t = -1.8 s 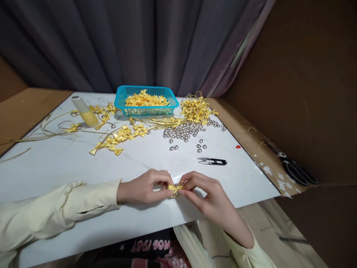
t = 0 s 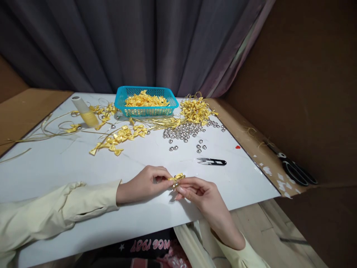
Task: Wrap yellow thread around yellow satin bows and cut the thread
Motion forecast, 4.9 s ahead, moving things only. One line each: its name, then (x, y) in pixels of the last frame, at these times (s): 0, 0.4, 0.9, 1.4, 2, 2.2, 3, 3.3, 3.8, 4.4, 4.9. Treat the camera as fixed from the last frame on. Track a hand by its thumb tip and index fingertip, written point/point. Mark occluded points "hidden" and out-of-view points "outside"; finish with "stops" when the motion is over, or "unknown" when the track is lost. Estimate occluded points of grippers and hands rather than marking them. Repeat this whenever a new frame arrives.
yellow satin bow with silver bell and gold loop: (177, 179) (178, 175) (179, 175) (177, 174) (177, 176) (176, 179) (179, 189) (180, 191) (179, 186) stops
left hand: (174, 182)/(173, 189) (175, 178)/(177, 184) (175, 179)/(177, 185) (174, 177)/(176, 184) (174, 182)/(173, 189) (175, 184)/(173, 192) (176, 197)/(178, 202) (176, 199)/(176, 204) (176, 193)/(177, 199) stops
right hand: (177, 188)/(176, 184) (175, 185)/(173, 184) (176, 184)/(171, 184) (181, 182)/(181, 179) (184, 180)/(182, 183) (182, 178)/(179, 181) (180, 188)/(182, 193) (182, 191)/(182, 196) (181, 200)/(191, 203) (183, 202)/(183, 214) (185, 190)/(184, 199)

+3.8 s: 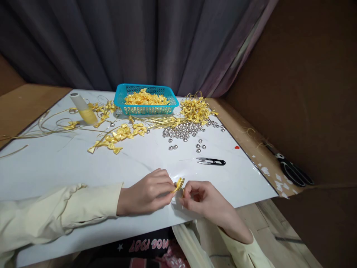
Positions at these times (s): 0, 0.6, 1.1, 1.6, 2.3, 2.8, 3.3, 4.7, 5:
right hand: (180, 199)/(190, 203) (182, 201)/(182, 213) (184, 190)/(183, 198) (186, 188)/(178, 186) (185, 191)/(180, 197) (186, 191)/(180, 192) (182, 189)/(176, 185) (190, 187)/(189, 186) (184, 185)/(184, 188)

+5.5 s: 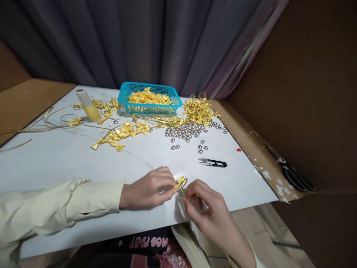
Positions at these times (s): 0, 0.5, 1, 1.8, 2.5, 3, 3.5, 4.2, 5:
yellow satin bow with silver bell and gold loop: (181, 183) (180, 187) (180, 189) (180, 191) (181, 188) (181, 191) (181, 197) (182, 192) (181, 193)
left hand: (178, 189)/(178, 195) (178, 192)/(176, 199) (178, 195)/(177, 202) (178, 197)/(176, 204) (178, 194)/(176, 201) (178, 197)/(175, 206) (178, 202)/(174, 210) (179, 198)/(180, 203) (178, 200)/(176, 206)
right hand: (189, 197)/(188, 205) (187, 194)/(181, 196) (188, 189)/(185, 194) (187, 191)/(185, 198) (187, 202)/(188, 210) (188, 194)/(186, 201) (182, 188)/(188, 196) (188, 191)/(192, 200) (189, 196)/(194, 204)

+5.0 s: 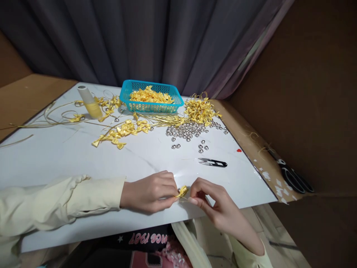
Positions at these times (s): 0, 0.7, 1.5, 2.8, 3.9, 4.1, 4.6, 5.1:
yellow satin bow with silver bell and gold loop: (182, 192) (182, 191) (182, 190) (181, 188) (184, 185) (185, 181) (184, 176) (183, 175)
left hand: (178, 199)/(176, 205) (178, 197)/(176, 204) (179, 196)/(176, 203) (180, 193)/(177, 200) (181, 189)/(181, 195) (181, 183)/(180, 190) (179, 177)/(179, 184) (178, 175)/(178, 183)
right hand: (189, 194)/(194, 203) (188, 191)/(190, 198) (191, 206)/(191, 213) (190, 187)/(189, 195) (194, 195)/(199, 200) (197, 193)/(205, 192) (187, 196)/(184, 191) (211, 216)/(194, 216)

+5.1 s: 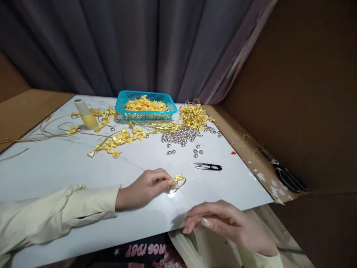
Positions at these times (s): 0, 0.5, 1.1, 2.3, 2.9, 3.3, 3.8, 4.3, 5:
yellow satin bow with silver bell and gold loop: (177, 181) (174, 175) (175, 175) (174, 174) (175, 175) (174, 175) (175, 178) (175, 177) (172, 184)
left hand: (173, 181)/(173, 188) (171, 176)/(173, 183) (173, 178)/(173, 188) (171, 177)/(173, 183) (171, 179)/(173, 184) (171, 179)/(173, 184) (173, 182)/(173, 188) (173, 182)/(173, 187) (171, 186)/(170, 195)
right hand: (203, 220)/(187, 221) (191, 198)/(184, 198) (169, 185)/(166, 191) (174, 189)/(168, 183) (179, 183)/(179, 179) (181, 187)/(174, 183) (184, 182)/(180, 179) (186, 186)/(178, 187) (181, 185)/(168, 176)

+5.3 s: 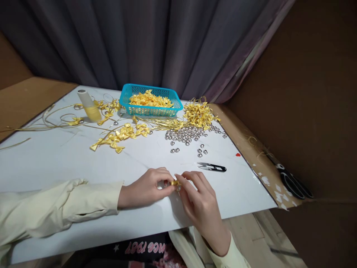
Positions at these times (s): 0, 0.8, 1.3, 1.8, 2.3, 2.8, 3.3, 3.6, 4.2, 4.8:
yellow satin bow with silver bell and gold loop: (176, 183) (176, 186) (176, 186) (177, 190) (178, 186) (176, 188) (177, 189) (178, 190) (178, 188) (177, 192)
left hand: (175, 185)/(172, 193) (176, 189)/(173, 196) (176, 188)/(173, 196) (177, 192)/(174, 199) (177, 188)/(173, 197) (176, 190)/(173, 197) (177, 192)/(173, 201) (178, 194)/(174, 201) (177, 191)/(173, 199) (177, 196)/(174, 203)
right hand: (185, 184)/(172, 176) (184, 186)/(176, 184) (184, 187)/(176, 184) (183, 184)/(177, 189) (189, 190)/(181, 194) (184, 189)/(177, 190) (185, 184)/(181, 186) (185, 184)/(181, 188) (187, 198)/(181, 205) (187, 190)/(182, 194)

